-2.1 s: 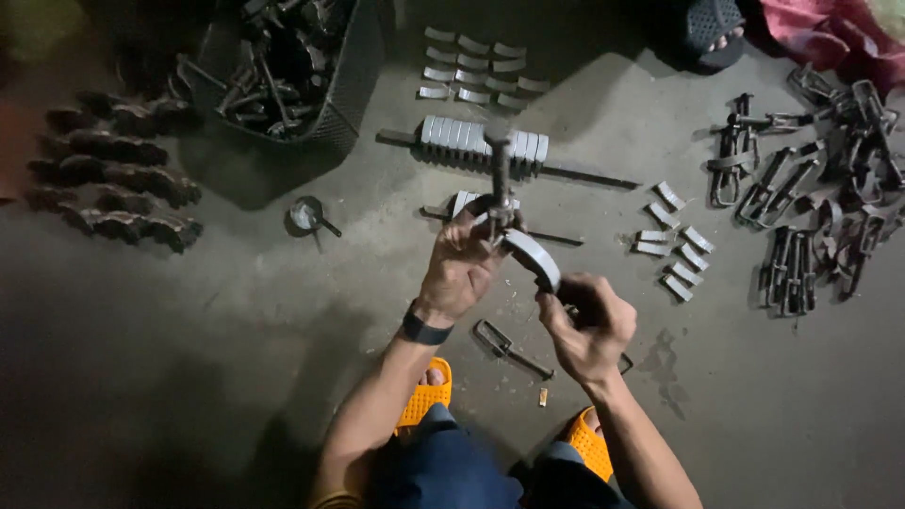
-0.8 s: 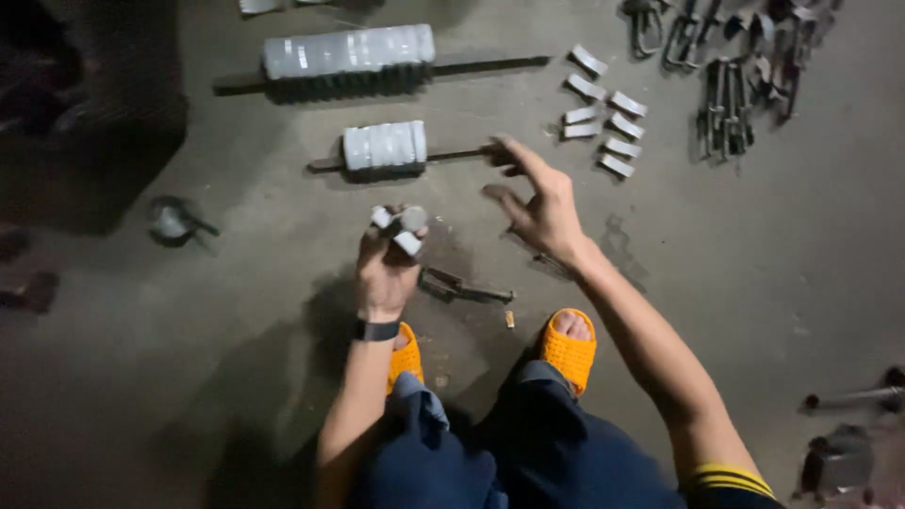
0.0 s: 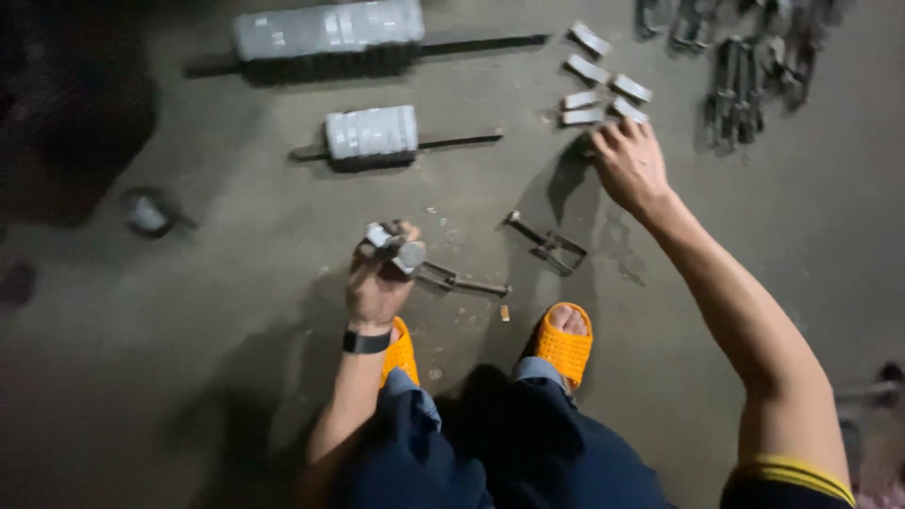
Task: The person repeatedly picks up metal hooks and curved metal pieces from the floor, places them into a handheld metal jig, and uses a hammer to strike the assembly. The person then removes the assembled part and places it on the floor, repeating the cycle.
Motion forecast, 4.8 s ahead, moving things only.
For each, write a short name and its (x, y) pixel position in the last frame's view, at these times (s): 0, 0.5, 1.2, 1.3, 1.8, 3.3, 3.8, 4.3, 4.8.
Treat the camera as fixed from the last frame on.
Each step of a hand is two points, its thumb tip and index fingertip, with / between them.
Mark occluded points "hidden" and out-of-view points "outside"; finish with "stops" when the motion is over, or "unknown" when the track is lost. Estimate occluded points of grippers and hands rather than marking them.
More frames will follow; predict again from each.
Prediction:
metal screw clamp with long bolt: (399, 252) (405, 252) (435, 271) (427, 274) (424, 237) (415, 231) (409, 245) (465, 284) (465, 295)
curved metal clutch shoe: (385, 242) (358, 262) (364, 276) (359, 280) (373, 259) (388, 251) (360, 274) (376, 275) (369, 282)
curved friction lining pad: (583, 174) (533, 198) (443, 269) (440, 267) hidden (464, 263) (429, 277) (424, 264) (402, 268)
left hand: (383, 247)/(393, 235) (346, 266)/(362, 236) (366, 285)/(372, 243) (362, 290)/(364, 246) (373, 264)/(378, 236) (375, 255)/(388, 228) (364, 273)/(369, 249) (402, 300)/(395, 280) (393, 293)/(395, 291)
right hand: (596, 158)/(593, 135) (544, 211)/(552, 201) (436, 294)/(457, 275) (436, 294)/(454, 273) (466, 252)/(469, 241) (459, 276)/(463, 279) (428, 304)/(453, 308) (418, 296)/(442, 288) (412, 305)/(430, 295)

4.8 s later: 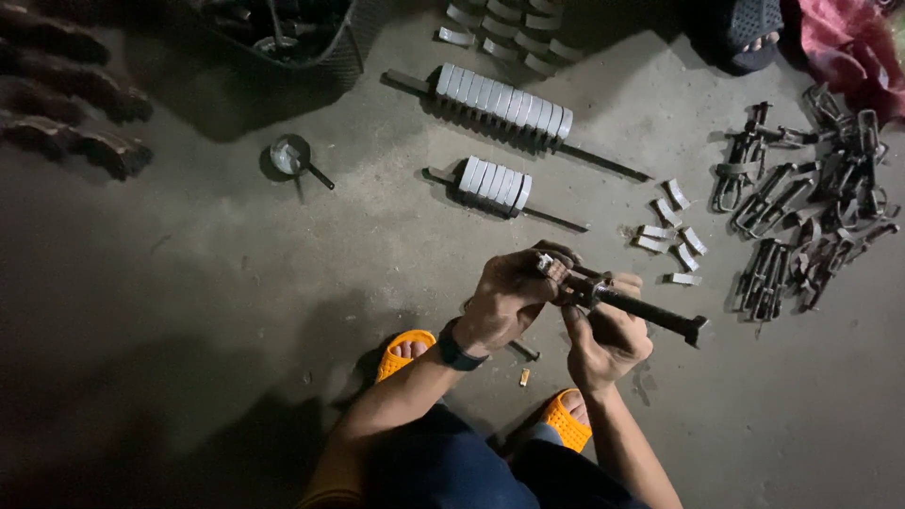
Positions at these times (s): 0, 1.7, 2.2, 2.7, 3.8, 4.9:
metal screw clamp with long bolt: (629, 304) (357, 266) hidden hidden (500, 196) (560, 191)
curved metal clutch shoe: (549, 269) hidden hidden hidden (473, 230) (524, 233)
curved friction lining pad: (559, 273) (369, 299) hidden hidden (485, 235) hidden
curved steel backing strip: hidden hidden hidden (846, 286) (599, 285) (550, 240)
dark curved steel strip: hidden (817, 243) (723, 249) stops
left hand: (564, 284)/(567, 283) (358, 303)/(369, 283) unknown
right hand: (562, 301)/(581, 299) (848, 265)/(846, 264) (832, 299)/(833, 295) (855, 301)/(853, 296) (617, 299)/(619, 293) (556, 267)/(575, 255)

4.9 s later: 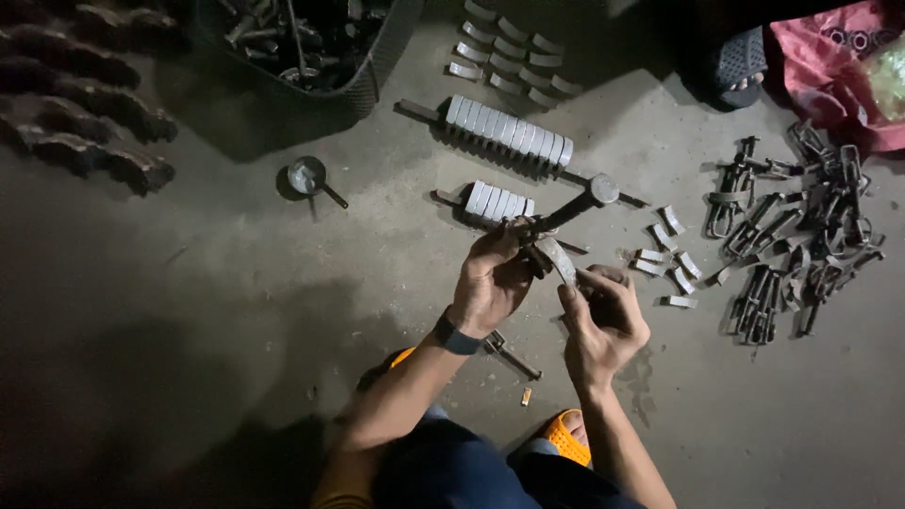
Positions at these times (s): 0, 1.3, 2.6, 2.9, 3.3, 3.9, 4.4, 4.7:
metal screw clamp with long bolt: (566, 213) (582, 233) (587, 271) (573, 275) (572, 309) (555, 316) (561, 325) (555, 289)
curved metal clutch shoe: (532, 252) (543, 258) (522, 242) (534, 255) (548, 288) (546, 287) (550, 301) (555, 270)
curved steel backing strip: (557, 259) (546, 249) (525, 237) (546, 256) (559, 292) hidden hidden hidden
left hand: (520, 241)/(527, 230) (537, 236)/(555, 230) (533, 250)/(540, 240) (548, 267)/(549, 249) (558, 295)/(561, 282) (527, 311)/(544, 285) (549, 291)/(570, 281) (521, 269)/(555, 247)
right hand: (563, 284)/(581, 273) (563, 238)/(582, 225) (586, 283)/(602, 270) (599, 287)/(603, 293) (582, 317)/(591, 342) (569, 334)/(569, 349) (576, 335)/(573, 354) (570, 313)/(564, 338)

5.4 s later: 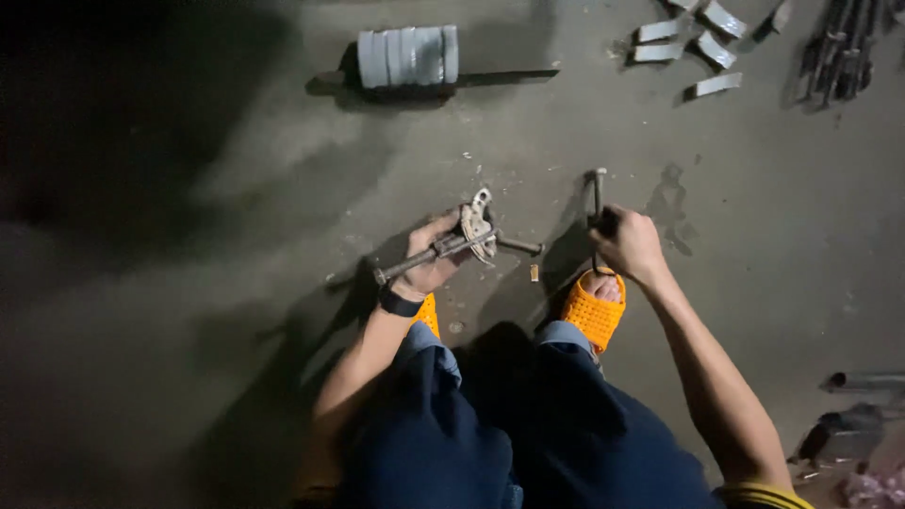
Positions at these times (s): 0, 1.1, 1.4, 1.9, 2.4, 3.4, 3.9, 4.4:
metal screw clamp with long bolt: (436, 252) (478, 263) (507, 229) (507, 227) (420, 188) (424, 215) (430, 221) (432, 256)
curved metal clutch shoe: (478, 223) (470, 208) (474, 204) (493, 193) (461, 232) (467, 261) (469, 259) (402, 243)
curved steel backing strip: (468, 235) hidden hidden hidden (460, 208) (469, 237) (472, 236) (408, 227)
metal screw clamp with wide frame: (598, 215) (611, 201) (580, 218) (580, 218) (563, 214) (586, 253) (564, 246) (592, 182)
left hand: (462, 212)/(476, 210) (482, 227)/(475, 211) (484, 226)/(455, 184) (483, 232)/(488, 174) (447, 228)/(478, 241) (431, 241)/(492, 257) (443, 237)/(481, 274) (434, 260)/(413, 230)
right hand: (596, 240)/(606, 229) (600, 212)/(608, 200) (528, 250)/(527, 233) (523, 257)/(534, 270) (568, 231)/(591, 191) (599, 268)/(596, 278) (562, 249)/(555, 223) (533, 234)/(540, 200)

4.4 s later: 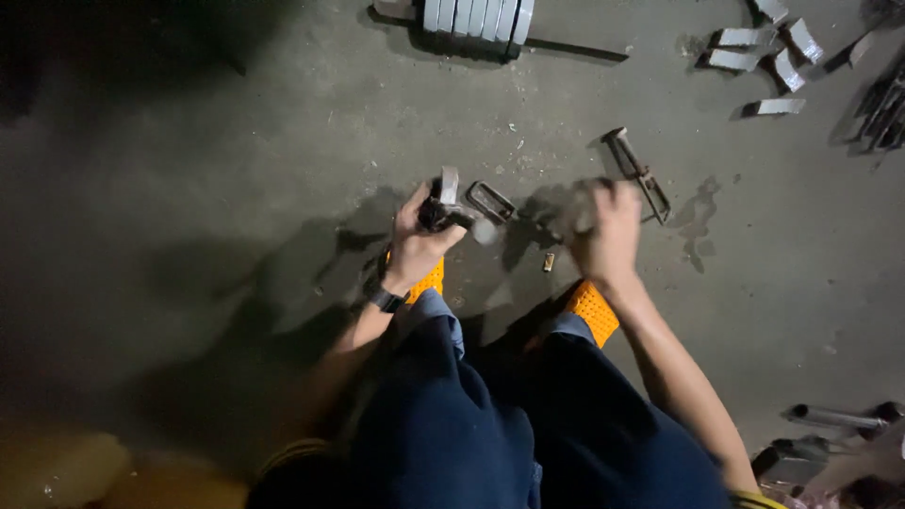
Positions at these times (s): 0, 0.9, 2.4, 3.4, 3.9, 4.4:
metal screw clamp with long bolt: (468, 222) (406, 238) (565, 242) (532, 199) (537, 195) (560, 194)
curved metal clutch shoe: (440, 202) (398, 208) (560, 198) (510, 151) (519, 152) (558, 143)
curved steel backing strip: (450, 187) (397, 200) (573, 194) (512, 164) (529, 170) (545, 175)
metal screw clamp with narrow frame: (509, 212) (484, 186) (616, 294) (739, 242) (568, 227) (568, 266)
left hand: (469, 226)/(454, 190) (446, 213)/(425, 205) (549, 214)/(558, 198) (488, 184)/(511, 117) (504, 195)/(516, 92) (534, 221)/(534, 217)
right hand: (570, 218)/(590, 185) (501, 213)/(497, 191) (588, 334)/(574, 304) (680, 258)/(682, 221) (541, 223)/(543, 225) (575, 233)/(575, 272)

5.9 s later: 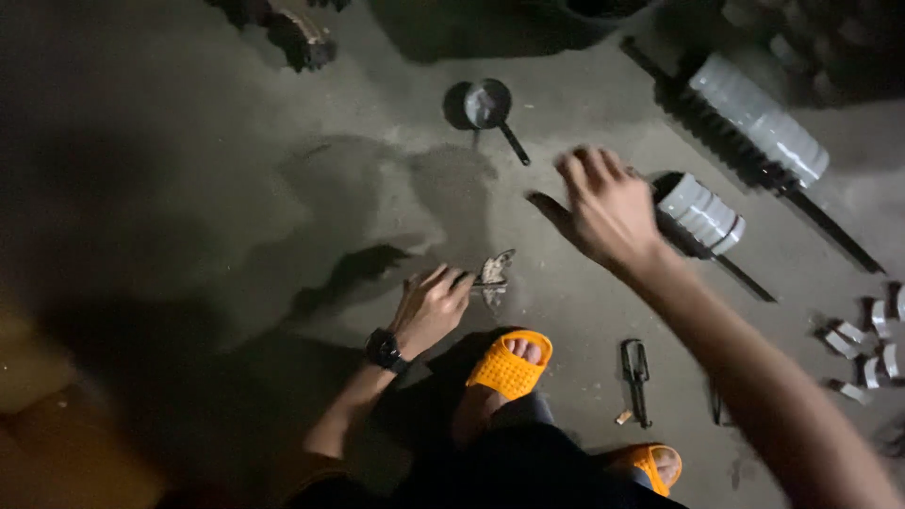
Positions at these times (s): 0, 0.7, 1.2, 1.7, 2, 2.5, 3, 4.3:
metal screw clamp with long bolt: (467, 284) (420, 226) (418, 204) (463, 232) (466, 238) (468, 243) stops
curved metal clutch shoe: (493, 273) (438, 216) (442, 193) (487, 221) (490, 225) (492, 228) stops
thin metal glue spatula: (512, 141) (510, 105) (536, 178) (526, 227) (541, 236) (553, 235) stops
left hand: (467, 285)/(473, 279) (410, 232)/(412, 224) (402, 194)/(411, 186) (440, 211)/(452, 206) (437, 217)/(456, 213) (439, 221)/(460, 216) (441, 224)/(458, 217) (448, 234)/(463, 223)
right hand: (536, 198)/(563, 173) (514, 122)/(518, 100) (540, 180)/(535, 159) (553, 226)/(547, 220) (568, 237)/(560, 227) (569, 238)/(571, 238) (570, 248)/(573, 245) (561, 237)/(563, 233)

